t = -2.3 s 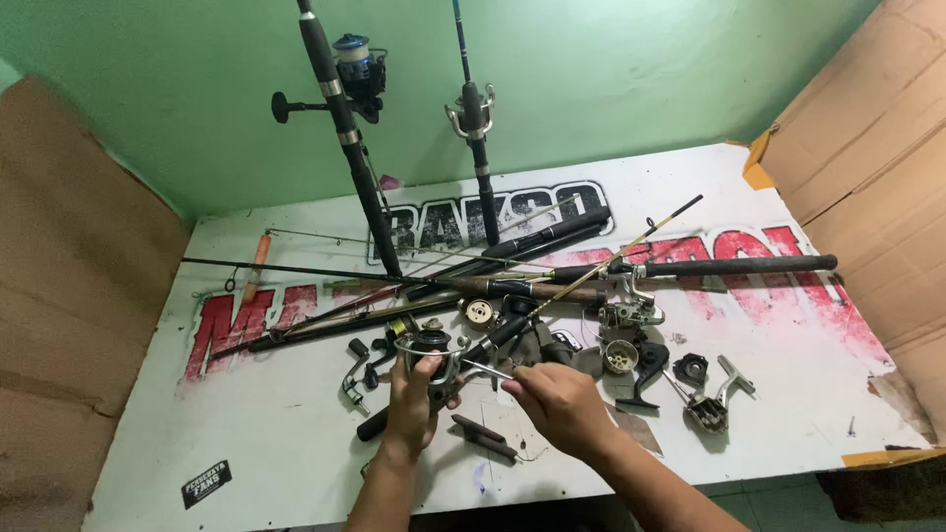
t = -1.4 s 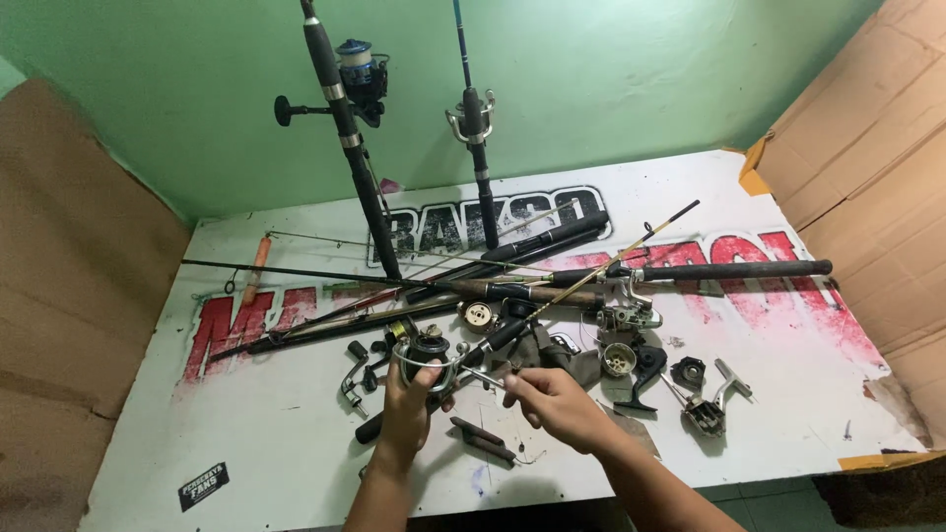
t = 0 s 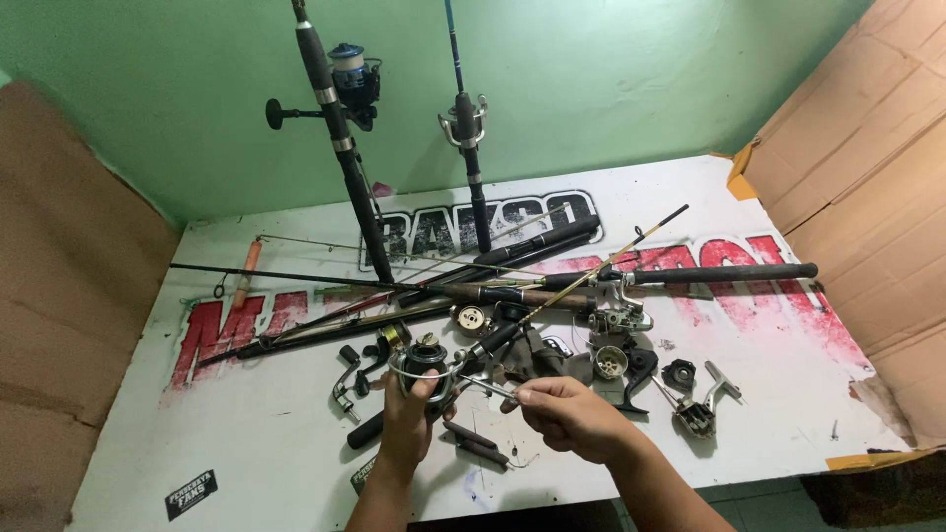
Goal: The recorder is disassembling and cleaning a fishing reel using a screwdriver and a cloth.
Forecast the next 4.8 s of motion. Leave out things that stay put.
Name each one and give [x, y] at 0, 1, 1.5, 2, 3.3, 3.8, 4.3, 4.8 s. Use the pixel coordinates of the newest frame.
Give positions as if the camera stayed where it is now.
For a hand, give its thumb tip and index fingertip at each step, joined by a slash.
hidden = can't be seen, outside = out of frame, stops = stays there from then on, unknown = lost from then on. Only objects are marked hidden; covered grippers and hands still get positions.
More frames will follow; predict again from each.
right hand: [527, 392]/[535, 410] [514, 397]/[521, 424] [525, 402]/[510, 403] [508, 405]/[510, 394] [504, 393]/[513, 392] [511, 403]/[494, 387] [520, 394]/[514, 414] [512, 397]/[505, 392]

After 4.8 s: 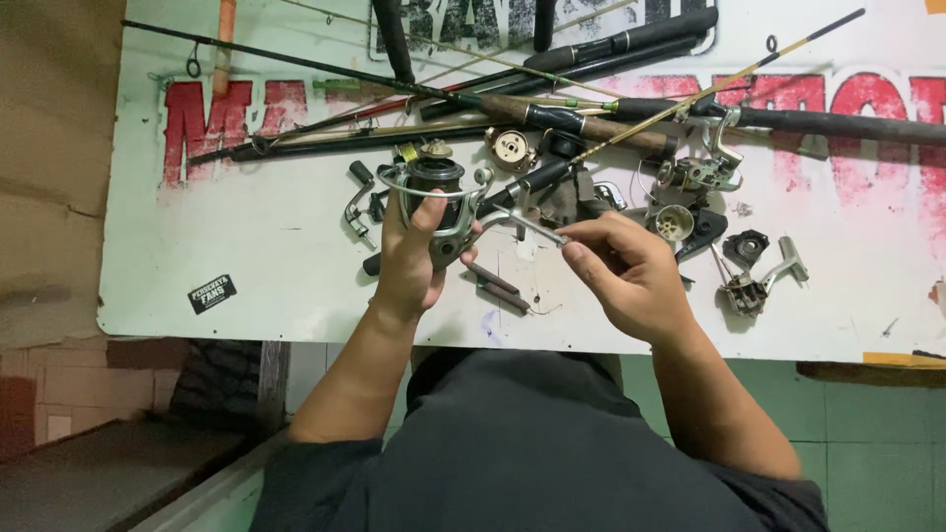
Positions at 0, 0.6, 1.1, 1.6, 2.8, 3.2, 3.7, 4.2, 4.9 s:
silver and black spinning reel: [438, 199] [439, 196] [443, 191] [457, 179] stops
slim metal screwdriver: [547, 233] [543, 229] [555, 229] [560, 214] stops
left hand: [437, 189]/[442, 176] [443, 193]/[442, 172] [450, 190]/[445, 165] [465, 178]/[457, 150] [462, 169]/[462, 153] [463, 171]/[464, 153] [464, 174]/[467, 155] [463, 177]/[464, 158] [467, 186]/[467, 159]
right hand: [563, 247]/[555, 237] [563, 243]/[553, 232] [560, 252]/[568, 228] [561, 231]/[570, 210] [574, 232]/[571, 215] [583, 224]/[569, 224] [574, 236]/[588, 231] [564, 246]/[580, 222] [574, 241]/[577, 229]

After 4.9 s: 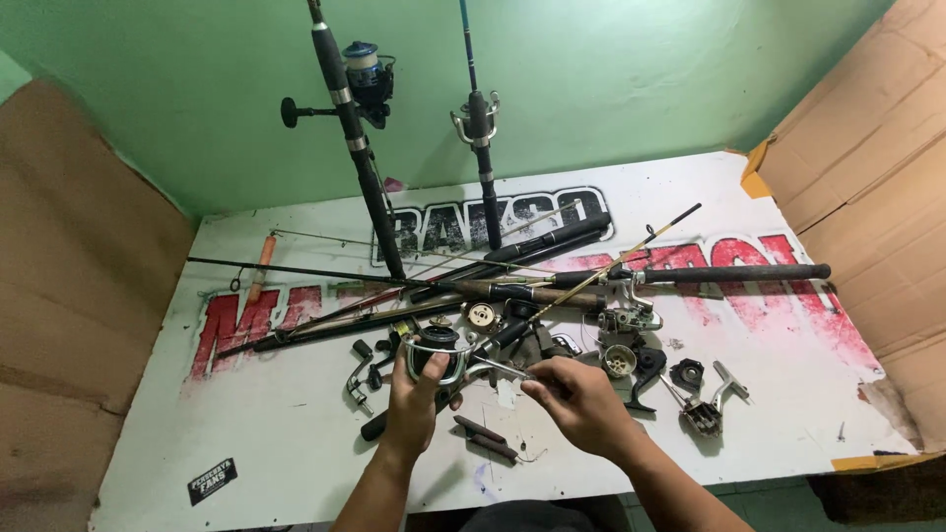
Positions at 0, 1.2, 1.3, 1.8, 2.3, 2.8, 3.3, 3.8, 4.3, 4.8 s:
silver and black spinning reel: [438, 356] [444, 340] [443, 336] [439, 338] [431, 344] [428, 348] [424, 347] [425, 349] [426, 359] [433, 366]
slim metal screwdriver: [514, 371] [514, 352] [513, 349] [511, 356] [505, 371] [504, 373] [503, 375] [506, 377] [501, 381] [505, 387]
left hand: [441, 358]/[441, 342] [447, 338]/[447, 329] [443, 335]/[443, 325] [436, 341]/[442, 329] [440, 343]/[431, 322] [435, 346]/[422, 324] [428, 346]/[416, 323] [433, 347]/[417, 323] [431, 360]/[422, 335] [436, 365]/[434, 339]
right hand: [526, 389]/[527, 382] [523, 362]/[521, 365] [521, 360]/[520, 361] [518, 371]/[521, 372] [516, 378]/[508, 391] [518, 387]/[520, 387] [512, 387]/[516, 379] [506, 391]/[514, 373] [516, 392]/[516, 388] [516, 395]/[510, 410]

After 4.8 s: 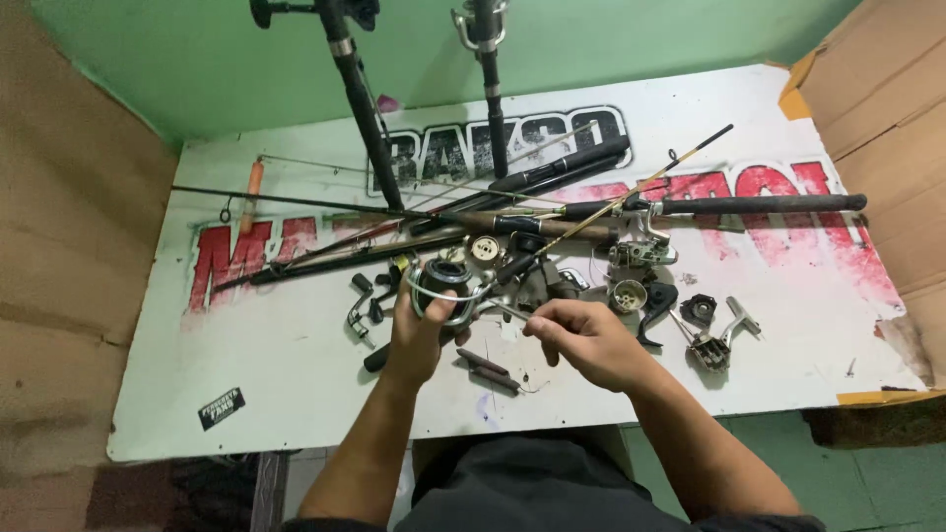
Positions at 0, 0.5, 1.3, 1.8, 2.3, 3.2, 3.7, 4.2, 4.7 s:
silver and black spinning reel: [443, 293] [445, 294] [440, 296] [443, 291] [437, 291] [447, 275] [487, 298] [488, 290] [476, 289]
slim metal screwdriver: [520, 315] [520, 317] [517, 319] [516, 314] [518, 311] [558, 285] [541, 272] [546, 261] [546, 260]
left hand: [446, 291]/[444, 265] [445, 301]/[450, 278] [447, 303]/[445, 282] [448, 296]/[446, 281] [437, 295]/[443, 277] [441, 287]/[428, 248] [502, 317]/[464, 279] [512, 324]/[493, 286] [509, 322]/[417, 252]
right hand: [532, 323]/[525, 338] [529, 333]/[540, 336] [526, 334]/[528, 335] [523, 329]/[530, 333] [531, 326]/[528, 312] [561, 312]/[561, 288] [544, 290]/[535, 265] [534, 284]/[524, 265] [529, 285]/[527, 270]

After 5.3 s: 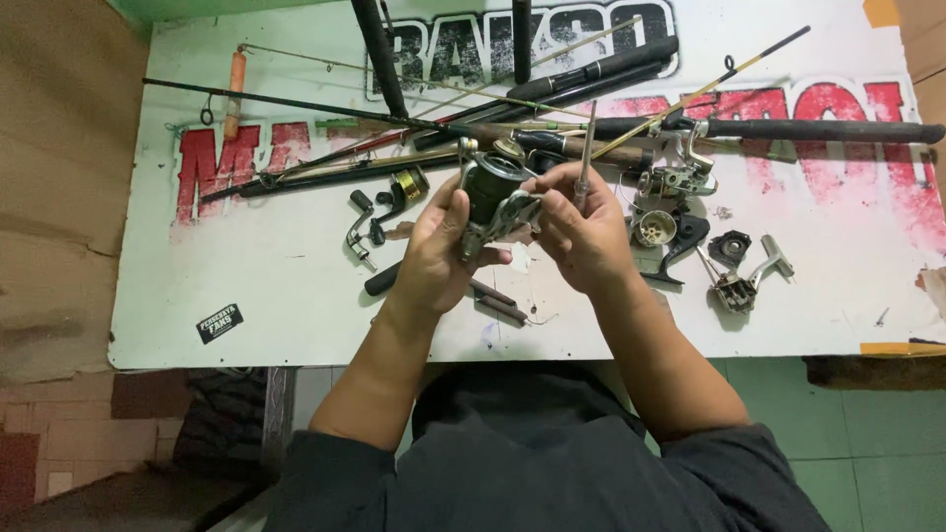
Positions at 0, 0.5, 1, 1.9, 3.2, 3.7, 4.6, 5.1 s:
silver and black spinning reel: [495, 199] [444, 189] [437, 187] [436, 184] [441, 181] [434, 184] [431, 177] [439, 176]
slim metal screwdriver: [585, 160] [562, 203] [524, 233] [526, 235] [524, 234] stops
left hand: [456, 194]/[481, 172] [411, 173]/[443, 165] [415, 182]/[440, 172] [445, 191]/[428, 171] [465, 198]/[441, 173] [429, 176]/[434, 171] [452, 185]/[428, 163] [480, 201]/[441, 166]
right hand: [549, 192]/[546, 180] [560, 232]/[552, 206] [541, 253]/[524, 235] [535, 249]/[527, 227] [539, 245]/[525, 239] [542, 245]/[521, 231] [535, 246]/[520, 231] [535, 253]/[516, 233]

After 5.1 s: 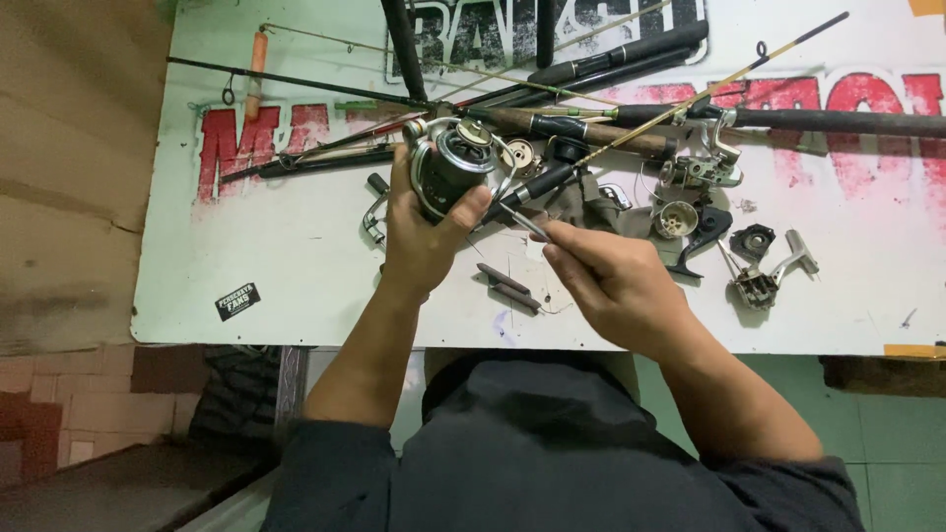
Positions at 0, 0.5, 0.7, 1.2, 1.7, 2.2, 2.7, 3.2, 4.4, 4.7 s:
silver and black spinning reel: [455, 167] [456, 169] [455, 167] [451, 158] [525, 182] [542, 195] [537, 196] [521, 201] [466, 172] [467, 169]
slim metal screwdriver: [535, 228] [534, 229] [530, 222] [557, 210] [581, 176] [618, 159] [616, 162] [596, 170] [544, 220] [549, 222]
left hand: [497, 194]/[458, 157] [494, 190]/[458, 160] [487, 184]/[454, 159] [436, 165]/[437, 134] [537, 225]/[508, 161] [518, 214]/[505, 152] [493, 210]/[473, 205] [473, 177]/[485, 144] [479, 204]/[423, 129] [483, 205]/[420, 129]
right hand: [551, 250]/[532, 228] [555, 244]/[538, 227] [562, 235]/[540, 218] [565, 237]/[557, 200] [561, 200]/[565, 157] [592, 174]/[581, 166] [584, 177]/[580, 172] [560, 186]/[565, 164] [564, 242]/[549, 222] [564, 239]/[552, 221]

